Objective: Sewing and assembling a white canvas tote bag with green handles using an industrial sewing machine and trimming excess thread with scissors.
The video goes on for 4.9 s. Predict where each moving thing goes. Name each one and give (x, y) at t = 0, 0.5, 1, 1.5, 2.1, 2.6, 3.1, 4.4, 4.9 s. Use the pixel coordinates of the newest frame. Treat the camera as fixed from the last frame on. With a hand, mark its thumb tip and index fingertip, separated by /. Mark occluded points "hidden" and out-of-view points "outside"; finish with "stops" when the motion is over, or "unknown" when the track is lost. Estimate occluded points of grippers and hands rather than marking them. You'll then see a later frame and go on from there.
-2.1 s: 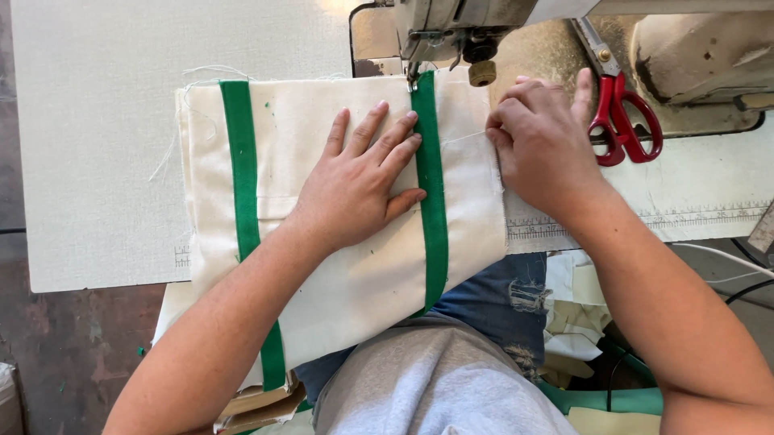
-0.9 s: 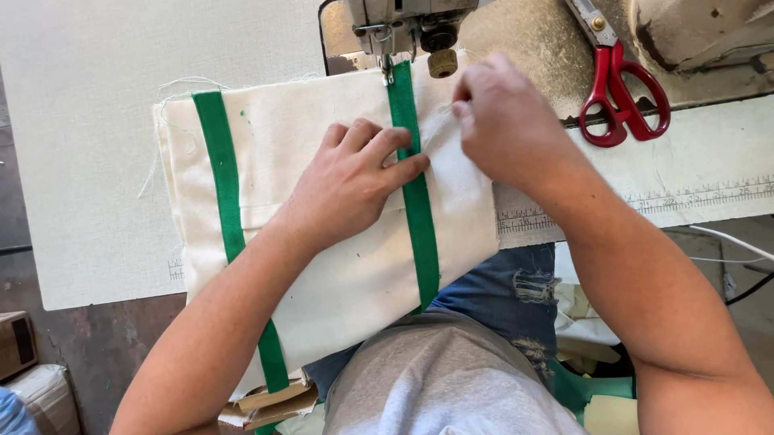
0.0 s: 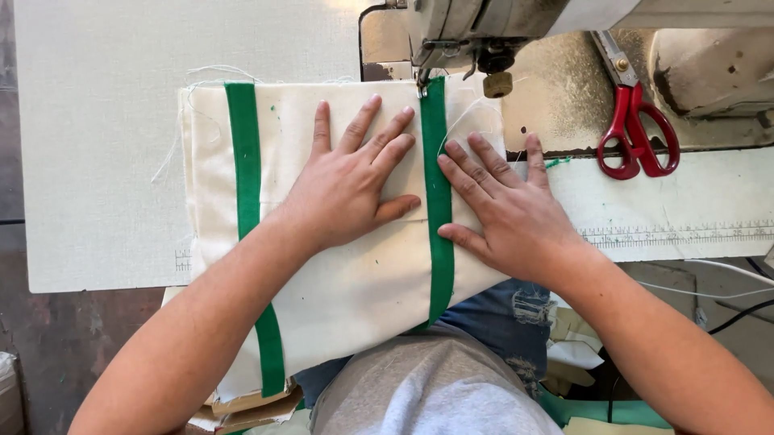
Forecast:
white canvas tote bag with green handles: (345, 224) (343, 221) (342, 226) (346, 226) (343, 206) (342, 176) (343, 138) (333, 101) (327, 93)
left hand: (422, 200)/(414, 132) (425, 204)/(418, 133) (428, 217)/(425, 129) (428, 208)/(421, 136) (426, 187)/(417, 114) (426, 148)/(418, 76) (421, 98)/(415, 43) (438, 112)/(415, 34) (461, 109)/(399, 41)
right hand: (441, 234)/(438, 158) (471, 184)/(491, 110) (450, 285)/(455, 208) (437, 273)/(437, 205) (434, 256)/(434, 187) (433, 220)/(432, 151) (430, 179)/(429, 108) unknown

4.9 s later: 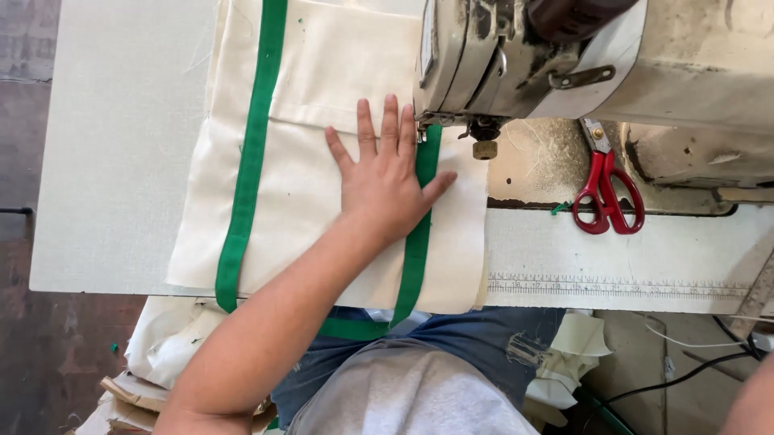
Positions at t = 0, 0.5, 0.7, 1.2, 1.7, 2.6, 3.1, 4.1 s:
white canvas tote bag with green handles: (339, 143) (167, 101) (163, 97) (147, 87) (222, 163) (233, 182) (225, 184) (209, 196)
red-handled scissors: (603, 169) (603, 169) (603, 169) (603, 169) (603, 169) (603, 169) (587, 166) (511, 371)
left hand: (457, 170)/(408, 104) (300, 114)/(250, 53) (254, 97)/(252, 68) (264, 113)/(226, 36) (373, 238)/(362, 177) (388, 254)/(386, 196) (395, 313)/(382, 197) (377, 295)/(363, 219)

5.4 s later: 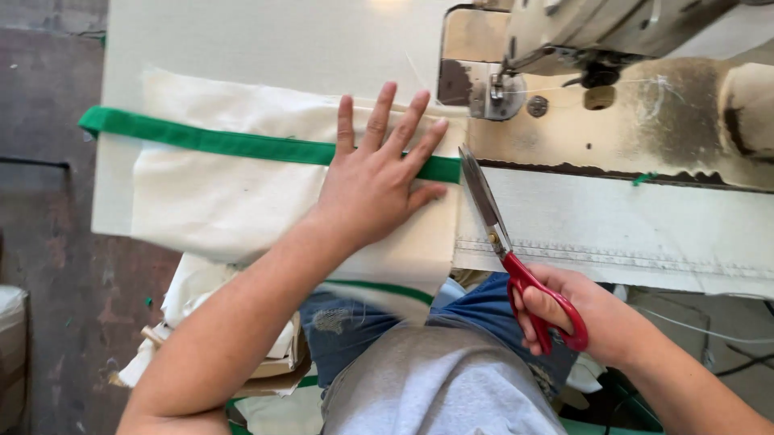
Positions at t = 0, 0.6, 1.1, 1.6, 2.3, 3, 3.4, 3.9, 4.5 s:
white canvas tote bag with green handles: (302, 187) (305, 183) (307, 186) (287, 171) (264, 114) (288, 118) (282, 153) (248, 181) (279, 160)
red-handled scissors: (513, 263) (525, 337) (526, 305) (507, 333) (699, 142) (722, 129) stops
left hand: (444, 178)/(439, 113) (427, 200)/(420, 133) (454, 196)/(465, 143) (444, 142)/(436, 80) (418, 174)/(460, 114) (420, 118)/(416, 9) (307, 300)/(343, 262) (272, 168)/(228, 104) (428, 106)/(419, 48)
right hand: (525, 294)/(524, 313) (540, 371)/(518, 380) (541, 340)/(525, 364) (528, 362)/(511, 386) (657, 174)/(700, 177) (562, 144)/(567, 97) (521, 163)/(578, 113) (395, 345)/(381, 291) (492, 264)/(473, 255)

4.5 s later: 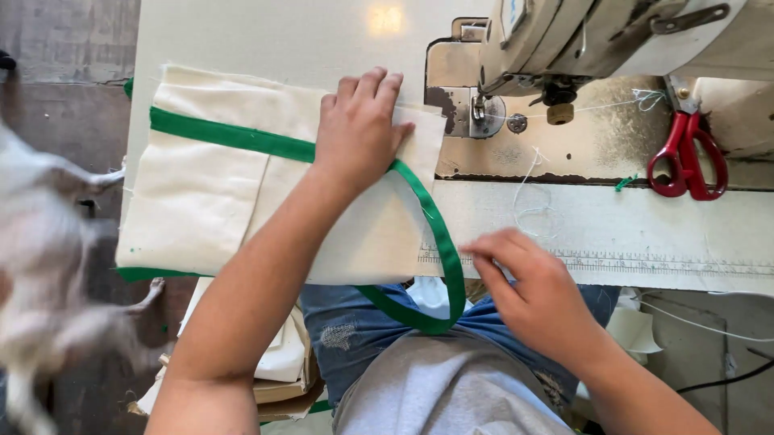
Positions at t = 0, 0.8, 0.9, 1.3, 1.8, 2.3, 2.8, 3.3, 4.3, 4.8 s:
white canvas tote bag with green handles: (278, 184) (320, 199) (322, 203) (327, 211) (326, 211) (330, 212) (335, 196) (331, 196) (336, 194) (336, 201)
left hand: (411, 127)/(399, 77) (455, 139)/(449, 111) (453, 139)/(452, 116) (453, 127)/(442, 110) (428, 136)/(447, 120) (428, 164)/(396, 131) (435, 190)/(431, 141) (436, 194)/(422, 136) (444, 208)/(433, 146) (458, 187)/(463, 160)
right hand: (475, 268)/(458, 260) (418, 310)/(421, 309) (423, 311)/(424, 314) (432, 319)/(429, 318) (436, 313)/(430, 316) (434, 315)/(426, 314) (486, 319)/(484, 318) (487, 138)/(497, 125) (524, 111)/(540, 128) (494, 131)/(500, 122)

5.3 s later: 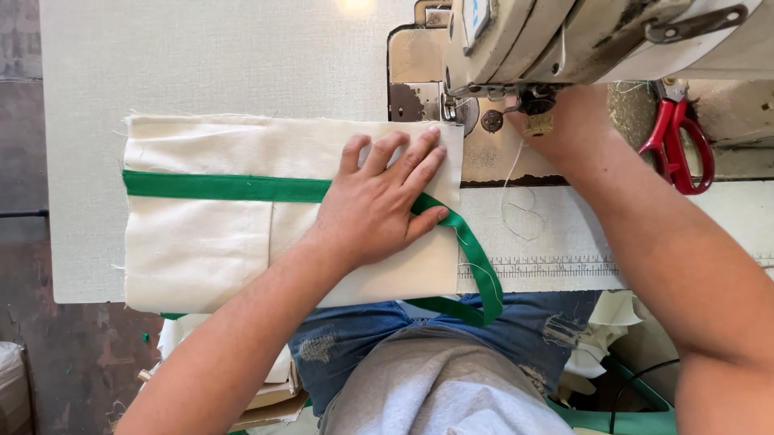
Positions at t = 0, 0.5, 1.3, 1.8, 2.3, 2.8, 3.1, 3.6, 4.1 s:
white canvas tote bag with green handles: (293, 214) (291, 210) (296, 209) (292, 211) (296, 210) (305, 214) (304, 205) (312, 241) (303, 222)
left hand: (449, 214)/(440, 145) (448, 204)/(439, 132) (450, 200)/(443, 129) (448, 199)/(439, 132) (431, 203)/(460, 179) (453, 325)/(447, 318) (500, 372)/(482, 311) (346, 346)/(334, 340) (301, 253)/(272, 213)
right hand: (514, 114)/(545, 124) (465, 114)/(474, 101) (522, 91)/(502, 81) (463, 153)/(460, 93) (558, 287)/(545, 269) (482, 258)/(493, 241) (499, 247)/(504, 246) (491, 350)/(484, 305) (435, 324)/(428, 312)

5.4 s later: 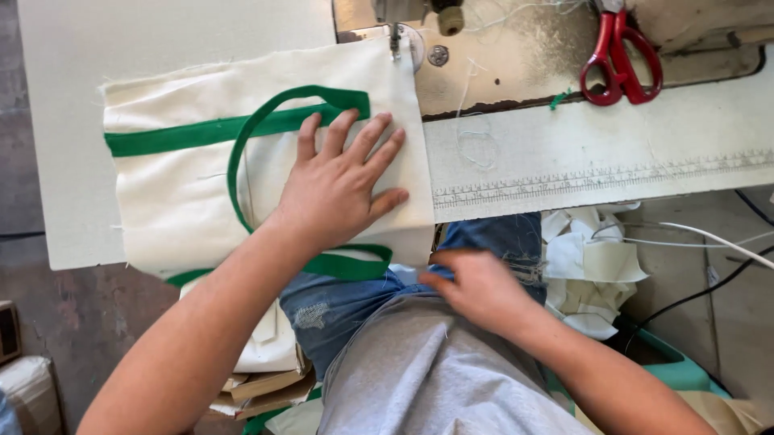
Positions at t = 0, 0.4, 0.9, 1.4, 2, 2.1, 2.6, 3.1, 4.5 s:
white canvas tote bag with green handles: (272, 163) (265, 156) (259, 142) (262, 109) (264, 136) (264, 136) (266, 134) (267, 128) (256, 75)
left hand: (405, 190)/(401, 130) (401, 180)/(395, 118) (397, 139)/(394, 74) (389, 91)/(385, 25) (403, 220)/(394, 165) (400, 219)/(392, 166) (394, 233)/(380, 229) (392, 248)/(377, 245) (413, 139)/(402, 74)
right hand: (422, 269)/(426, 269) (412, 219)/(406, 174) (408, 187)/(406, 139) (403, 142)/(401, 91) (436, 240)/(452, 243) (441, 243)/(446, 250) (429, 234)/(415, 233) (441, 239)/(426, 234) (396, 220)/(411, 180)

